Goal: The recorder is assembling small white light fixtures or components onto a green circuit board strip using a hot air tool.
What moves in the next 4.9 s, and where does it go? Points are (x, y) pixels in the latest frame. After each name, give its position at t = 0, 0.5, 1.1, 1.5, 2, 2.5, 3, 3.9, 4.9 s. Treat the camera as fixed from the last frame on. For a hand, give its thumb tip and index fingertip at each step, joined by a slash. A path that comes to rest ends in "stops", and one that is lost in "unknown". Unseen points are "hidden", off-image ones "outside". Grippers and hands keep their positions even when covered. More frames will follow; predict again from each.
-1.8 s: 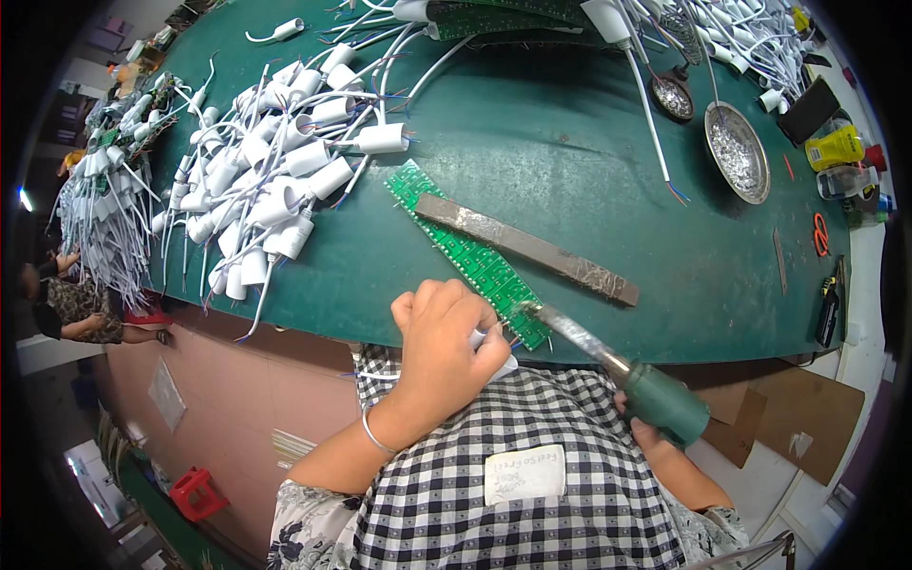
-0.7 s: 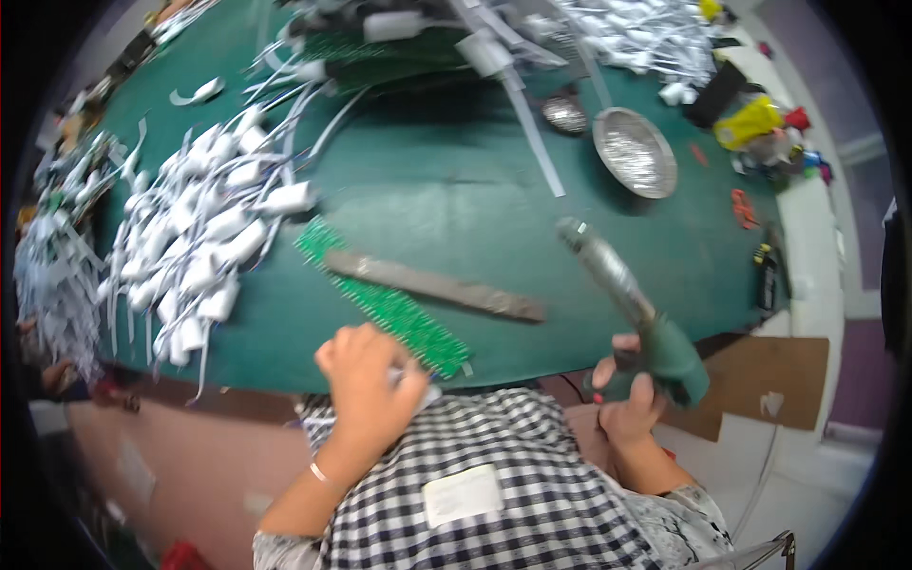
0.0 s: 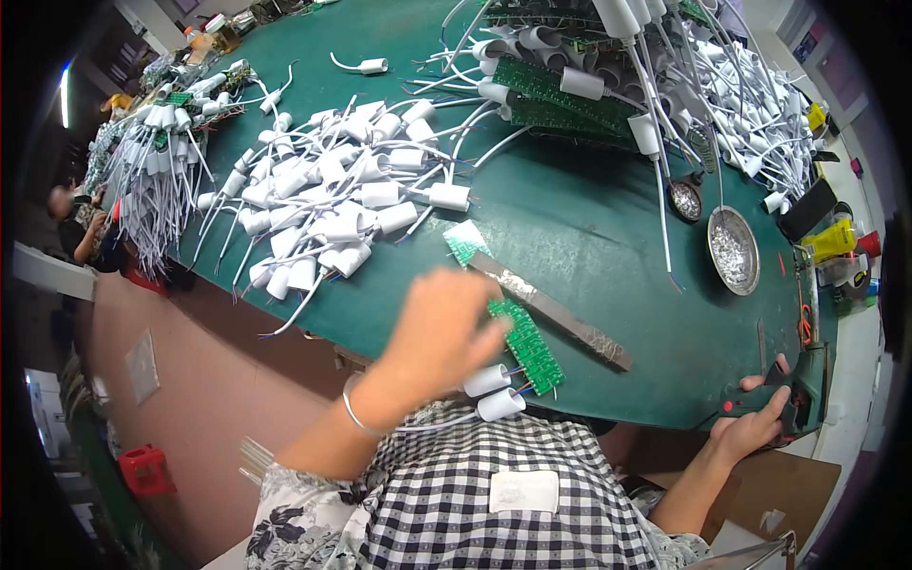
green soldering gun: (804, 382) (779, 404) (641, 437) (638, 434) (630, 434) (625, 435) (625, 437) (627, 437) (619, 438)
white lamp socket with wire: (449, 197) (492, 252) (483, 365) (489, 362) (488, 360) (492, 359) (493, 359) (493, 360) hidden
left hand: (493, 320)/(488, 296) (479, 249)/(499, 222) (488, 364)/(491, 349) (495, 361)/(495, 353) (496, 361)/(494, 352) (496, 359)/(494, 350) (497, 358)/(494, 349) (500, 365)/(495, 355) unknown
right hand: (783, 388)/(785, 363) (753, 419)/(758, 382) (616, 460)/(612, 427) (612, 460)/(607, 424) (600, 456)/(601, 431) (596, 455)/(593, 434) (596, 455)/(595, 436) (600, 458)/(599, 434) (592, 462)/(600, 430)

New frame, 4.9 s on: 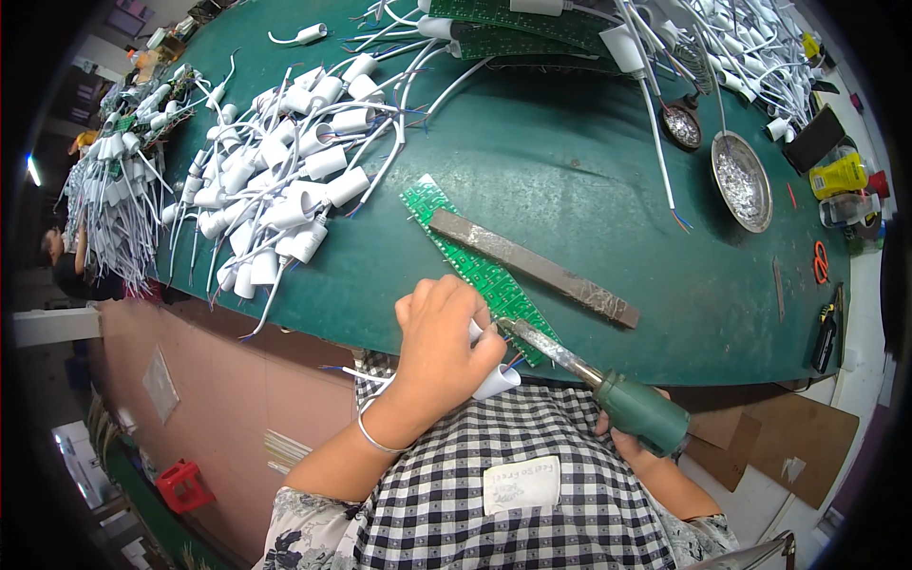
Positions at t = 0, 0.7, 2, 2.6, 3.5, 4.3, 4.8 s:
green soldering gun: (628, 402) (826, 351) (714, 377) (639, 390) (637, 390) stops
white lamp socket with wire: hidden (478, 336) (460, 348) stops
white lamp socket with wire: (346, 185) (346, 185) (447, 314) (455, 317) stops
right hand: (601, 432)/(608, 393) (800, 360)/(797, 324) (690, 410)/(687, 358) (608, 417)/(604, 388) (608, 412)/(603, 391) (598, 412)/(595, 400) (598, 417)/(607, 385)

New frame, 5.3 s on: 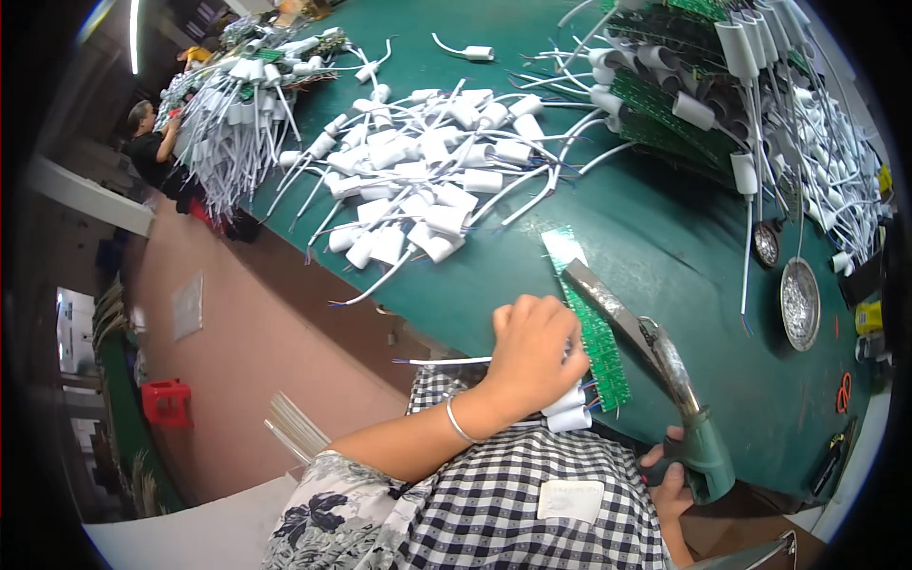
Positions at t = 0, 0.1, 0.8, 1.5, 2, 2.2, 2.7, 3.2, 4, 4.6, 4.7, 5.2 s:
green soldering gun: (701, 442) (701, 441) (693, 448) (684, 447) (685, 445) (684, 447) (683, 446) (684, 446) (658, 445) (666, 437) (662, 438) (654, 439)
white lamp socket with wire: hidden hidden (561, 315) (548, 337) (544, 328) (559, 333) (545, 324) (545, 329) (546, 339) stops
left hand: (576, 351)/(571, 338) (571, 348)/(567, 329) (542, 326)/(558, 300) (549, 344)/(551, 333) (552, 332)/(551, 326) (561, 335)/(559, 329) (547, 333)/(543, 326) (556, 343)/(553, 338) (550, 346)/(544, 339) unknown
right hand: (667, 465)/(684, 426) (669, 465)/(686, 425) (660, 470)/(670, 431) (648, 463)/(653, 440) (655, 463)/(659, 430) (645, 461)/(653, 437) (654, 456)/(645, 439) (652, 459)/(649, 438) (628, 464)/(631, 448) (635, 458)/(639, 439) (634, 457)/(639, 437) (623, 464)/(631, 441)

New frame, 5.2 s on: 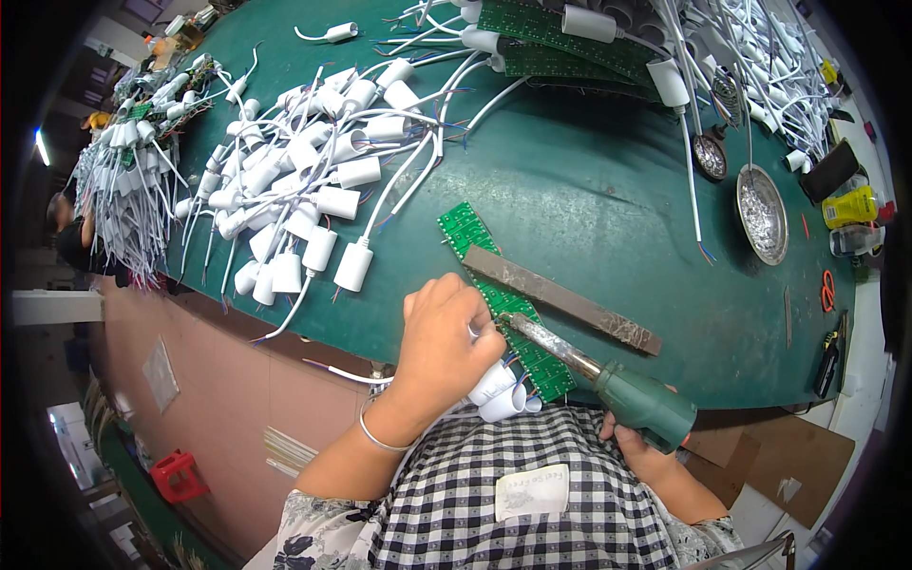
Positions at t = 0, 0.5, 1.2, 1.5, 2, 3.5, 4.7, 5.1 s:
green soldering gun: (631, 396) (631, 395) (657, 396) (633, 390) (709, 389) (798, 347) (650, 391) (634, 388)
white lamp socket with wire: (473, 332) (473, 332) (473, 333) (475, 333) (474, 329) (451, 323) stops
white lamp socket with wire: (353, 266) (353, 266) (353, 266) (353, 266) (353, 266) (133, 307) (455, 318) (461, 316)
left hand: (482, 331)/(476, 327) (483, 331)/(477, 328) (479, 329)/(475, 326) (480, 331)/(477, 326) (476, 328)/(469, 325) (124, 345)/(126, 285) (471, 313)/(467, 302) (476, 320)/(469, 313)
right hand: (603, 430)/(606, 403) (605, 430)/(606, 403) (626, 429)/(626, 389) (605, 427)/(614, 394) (683, 415)/(692, 366) (773, 369)/(777, 328) (622, 428)/(626, 383) (605, 421)/(605, 401)

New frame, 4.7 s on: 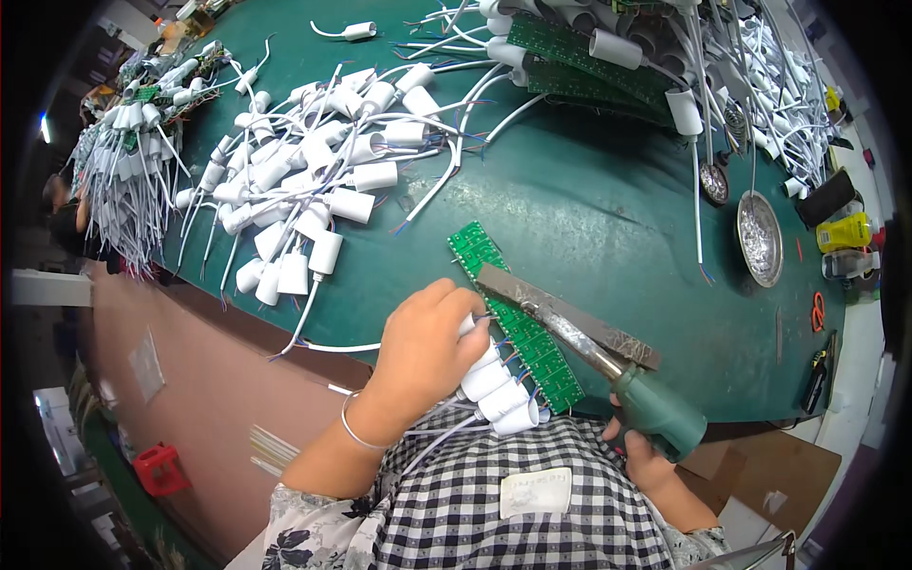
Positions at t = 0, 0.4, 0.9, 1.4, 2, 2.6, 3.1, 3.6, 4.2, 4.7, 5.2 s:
green soldering gun: (648, 402) (633, 400) (628, 400) (638, 405) (630, 402) (646, 404) (665, 385) (666, 358) (651, 382) (650, 382) (646, 290)
white lamp socket with wire: (325, 252) (325, 252) (325, 252) (325, 252) (325, 252) (325, 252) (325, 252) (330, 241) (434, 295) (450, 301) (446, 303)
left hand: (481, 323)/(477, 312) (484, 330)/(478, 323) (487, 330)/(478, 324) (486, 329)/(479, 323) (482, 326)/(477, 322) (485, 326)/(478, 323) (491, 319)/(480, 305) (358, 248)/(322, 221) (450, 293)/(445, 283) (462, 298)/(457, 294) (463, 302)/(455, 292)
right hand: (621, 437)/(625, 394) (604, 430)/(605, 411) (602, 432)/(604, 409) (608, 432)/(606, 413) (602, 428)/(602, 408) (608, 430)/(610, 411) (637, 423)/(644, 375) (628, 402)/(635, 362) (624, 415)/(633, 368) (628, 416)/(627, 371) (638, 329)/(622, 277)

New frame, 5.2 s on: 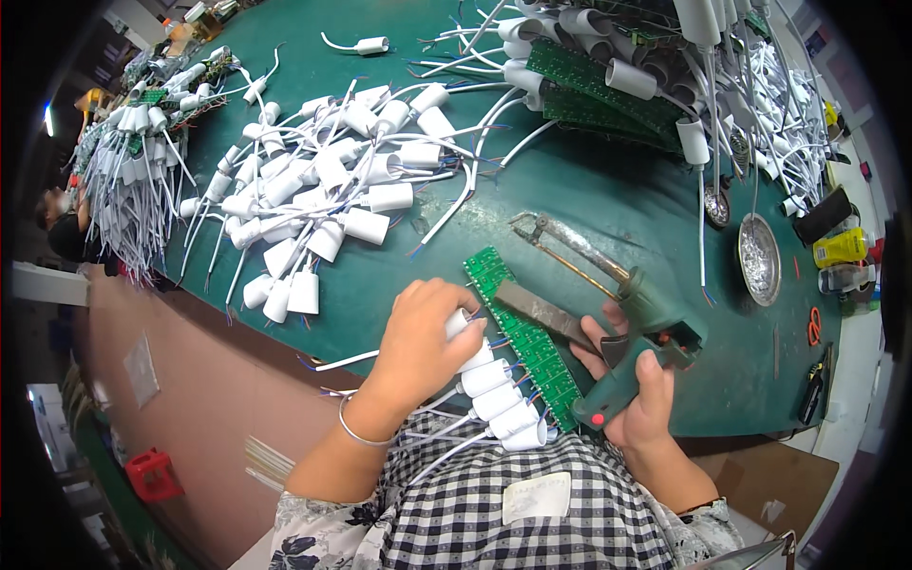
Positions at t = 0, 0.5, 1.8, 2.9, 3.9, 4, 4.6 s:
green soldering gun: (653, 313) (666, 324) (635, 402) (733, 392) (712, 380) (690, 383) (635, 401)
right hand: (646, 351)/(629, 300) (657, 365)/(639, 313) (604, 439)/(607, 405) (708, 422)/(711, 375) (689, 416)/(695, 365) (670, 423)/(673, 371) (613, 442)/(613, 401)

